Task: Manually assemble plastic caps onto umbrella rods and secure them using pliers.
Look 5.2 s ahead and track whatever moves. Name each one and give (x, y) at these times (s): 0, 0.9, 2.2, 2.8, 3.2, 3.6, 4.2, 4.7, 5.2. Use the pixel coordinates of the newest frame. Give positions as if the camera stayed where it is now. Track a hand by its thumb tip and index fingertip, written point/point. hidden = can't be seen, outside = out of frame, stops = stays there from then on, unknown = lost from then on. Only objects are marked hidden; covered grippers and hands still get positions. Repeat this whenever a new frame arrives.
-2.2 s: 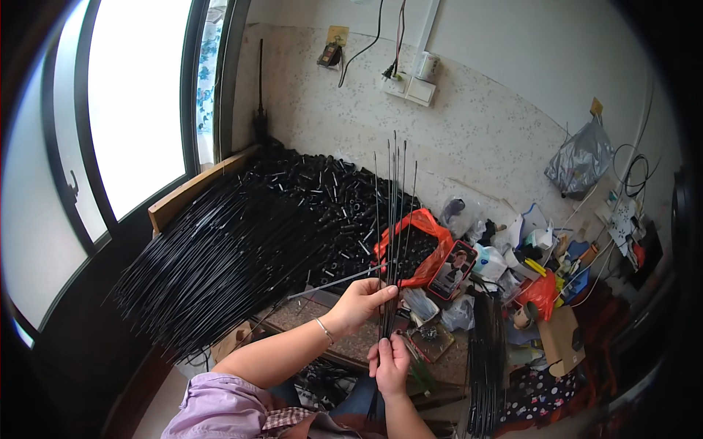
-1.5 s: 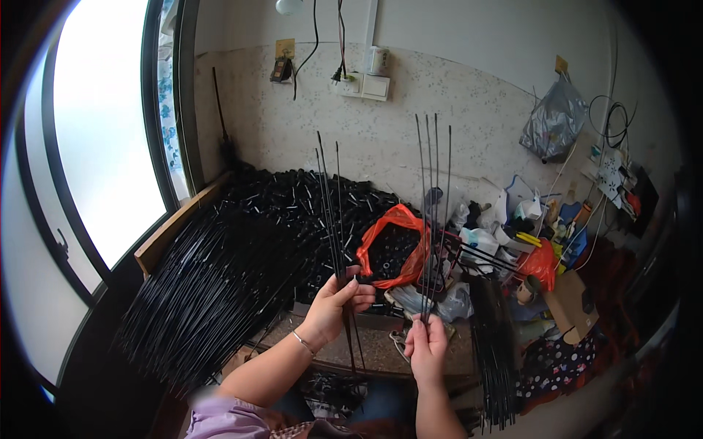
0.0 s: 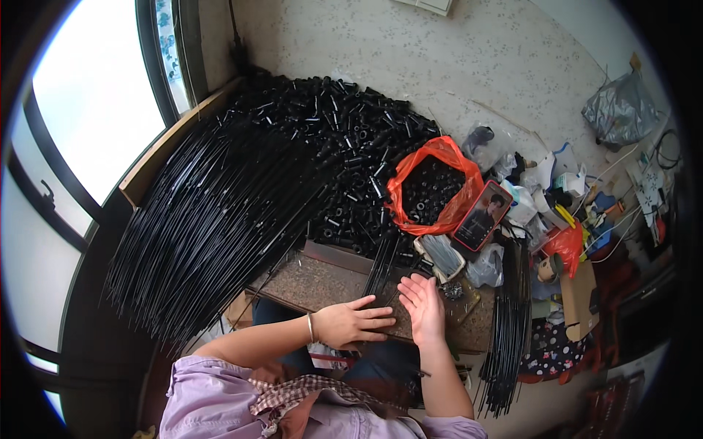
bundle of black umbrella rods: (369, 305) (363, 316) (373, 300) (377, 279) (370, 295) (368, 302) (365, 304) (365, 300) (361, 298)
thin metal wire: hidden hidden hidden hidden (431, 311) (426, 320) (425, 328) (426, 324) (418, 328)
left hand: (359, 346)/(384, 338) (360, 350)/(370, 345) (395, 356)/(411, 347) (400, 330)/(409, 320) (403, 323)/(410, 313) (401, 332)/(409, 320) (408, 340)/(418, 327) (411, 344)/(424, 326) (409, 347)/(421, 326)
right hand: (440, 281)/(404, 277) (389, 271)/(373, 274) (424, 301)/(407, 280) (442, 261)/(443, 259) (440, 329)/(437, 319) (440, 340)/(437, 330) (438, 334)/(435, 329) (436, 332)/(434, 327) (431, 331)/(428, 328)

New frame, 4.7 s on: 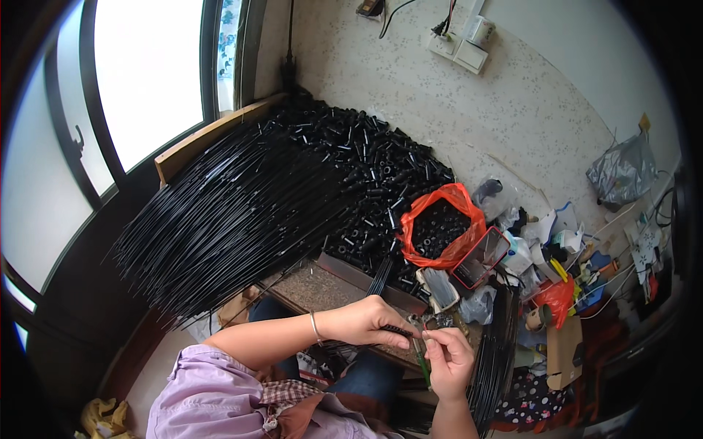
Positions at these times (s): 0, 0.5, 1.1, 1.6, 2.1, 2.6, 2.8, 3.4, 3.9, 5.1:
bundle of black umbrella rods: (370, 305) (367, 304) (363, 320) (350, 332) stops
thin metal wire: (420, 335) (413, 336) (359, 376) hidden hidden hidden hidden hidden hidden hidden
left hand: (405, 349)/(418, 336) (403, 352)/(415, 336) (354, 351)/(381, 314) (334, 357)/(365, 332) stops
right hand: (428, 343)/(427, 338) (424, 340)/(422, 335) (388, 363)/(387, 359) (401, 293)/(396, 292) (382, 304)/(381, 298) (404, 289)/(403, 286) (400, 294)/(397, 289) (398, 292)/(393, 287) (399, 290)/(400, 284) (438, 293)/(442, 294)

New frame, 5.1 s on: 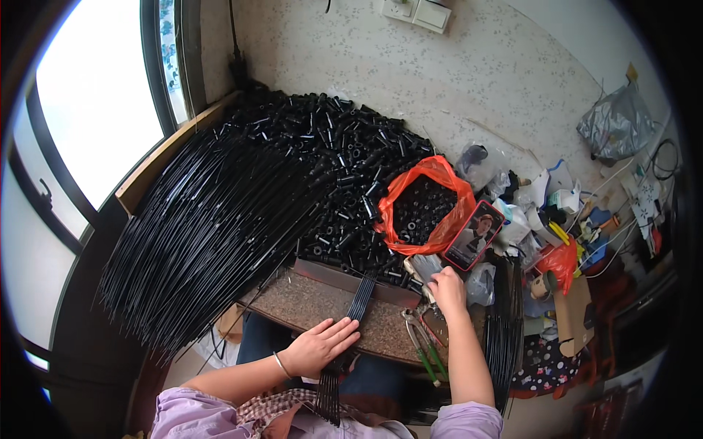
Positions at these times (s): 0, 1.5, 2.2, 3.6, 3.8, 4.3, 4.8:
bundle of black umbrella rods: (343, 340) (340, 352) (340, 353) (344, 269) (341, 318) (387, 349) (339, 384)
left hand: (332, 363)/(358, 333) (332, 366)/(357, 339) (333, 364)/(359, 338) (356, 326)/(351, 331) (304, 293)/(327, 308) (384, 377)/(391, 329) (352, 342)/(375, 308)
right hand: (432, 278)/(436, 278) (396, 289)/(389, 286) (401, 292)/(400, 287) (349, 395)/(343, 366) (418, 324)/(387, 313) (387, 342)/(376, 332) (360, 340)/(351, 336)

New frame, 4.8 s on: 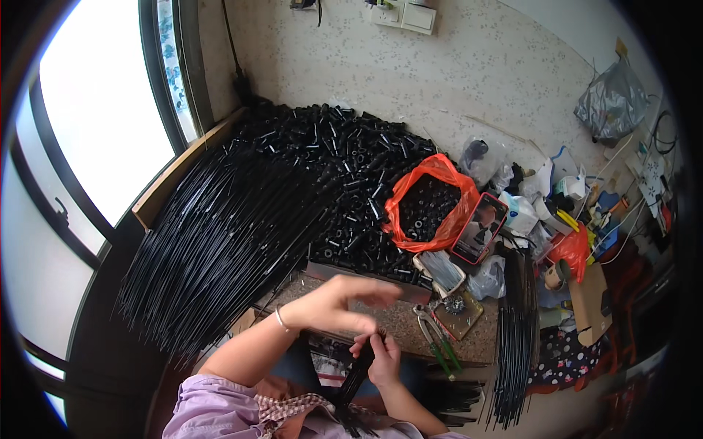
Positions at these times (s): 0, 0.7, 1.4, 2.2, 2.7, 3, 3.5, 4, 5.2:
bundle of black umbrella rods: (354, 381) (354, 371) (350, 383) (344, 399) stops
black plastic cap with knob tip: hidden hidden hidden (321, 332) (321, 329) (319, 327) (331, 342) (323, 337) (359, 321)
thin metal wire: hidden (389, 334) (362, 332) hidden hidden hidden hidden hidden hidden
left hand: (361, 331)/(383, 300) (375, 239)/(358, 226) (363, 256)/(354, 251) (342, 340)/(348, 334) (342, 347)/(347, 335) (342, 341)/(348, 331) (353, 354)/(353, 334) (346, 352)/(347, 342) (363, 330)/(368, 320)
right hand: (373, 336)/(365, 333) (373, 331)/(366, 330) (371, 335)/(367, 333) (372, 346)/(371, 342) (364, 347)/(370, 341) (359, 348)/(366, 341) (361, 347)/(367, 339) (357, 351)/(348, 345) (358, 355)/(355, 353)

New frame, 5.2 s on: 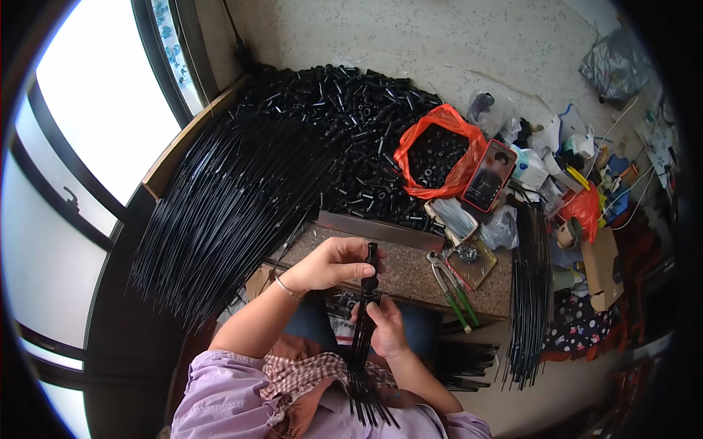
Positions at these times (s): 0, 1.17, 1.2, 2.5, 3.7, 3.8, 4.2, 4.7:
bundle of black umbrella rods: (359, 349) (356, 358) (355, 358) (351, 356) (352, 321) (350, 325) (358, 310) (357, 301)
black plastic cap with knob tip: (371, 263) (369, 282) (371, 281) (390, 290) (372, 288) (370, 296) (367, 278) (365, 270)
left hand: (376, 272)/(380, 263) (369, 302)/(371, 290) (370, 306)/(373, 290) (370, 314)/(374, 303) (368, 312)/(369, 288) (362, 321)/(366, 298) (371, 322)/(376, 291) (375, 307)/(377, 294)
right hand: (372, 303)/(369, 302) (373, 311)/(365, 305) (373, 310)/(366, 304) (387, 318)/(374, 304) (369, 312)/(372, 302) (364, 324)/(368, 311) (362, 305)/(374, 295) (364, 301)/(382, 287)

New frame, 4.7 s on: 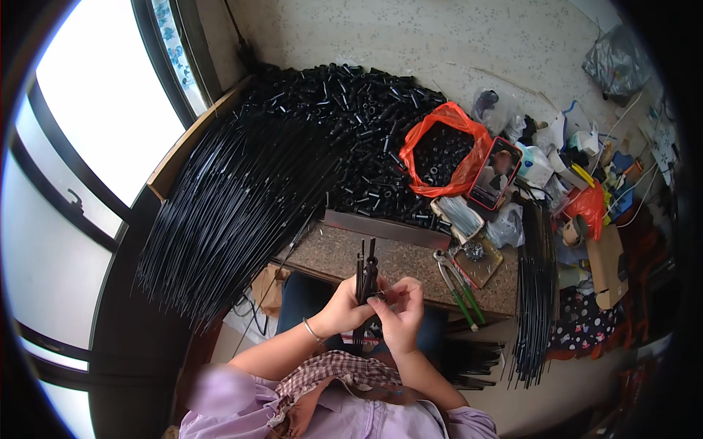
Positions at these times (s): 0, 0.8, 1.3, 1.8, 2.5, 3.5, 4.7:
bundle of black umbrella rods: (364, 302) (357, 280) (345, 253) (341, 263) (341, 259) (348, 260) (339, 269)
green-handled pliers: (458, 288) (458, 286) (426, 315) (406, 344) (418, 300) (433, 307) (405, 320)
black plastic cap with knob tip: (371, 271) (365, 267) (355, 229) (352, 243) (362, 221) (371, 218) (343, 245)
left hand: (381, 308)/(384, 295) (392, 292)/(381, 283) (389, 299)/(379, 225) (372, 334)/(386, 254) (381, 317)/(369, 258) (378, 322)/(371, 261) (389, 304)/(371, 268)
right hand: (370, 302)/(388, 288) (448, 313)/(459, 291) (432, 346)/(441, 336) (429, 365)/(405, 370) (418, 335)/(424, 302) (421, 322)/(434, 298) (385, 345)/(392, 337)

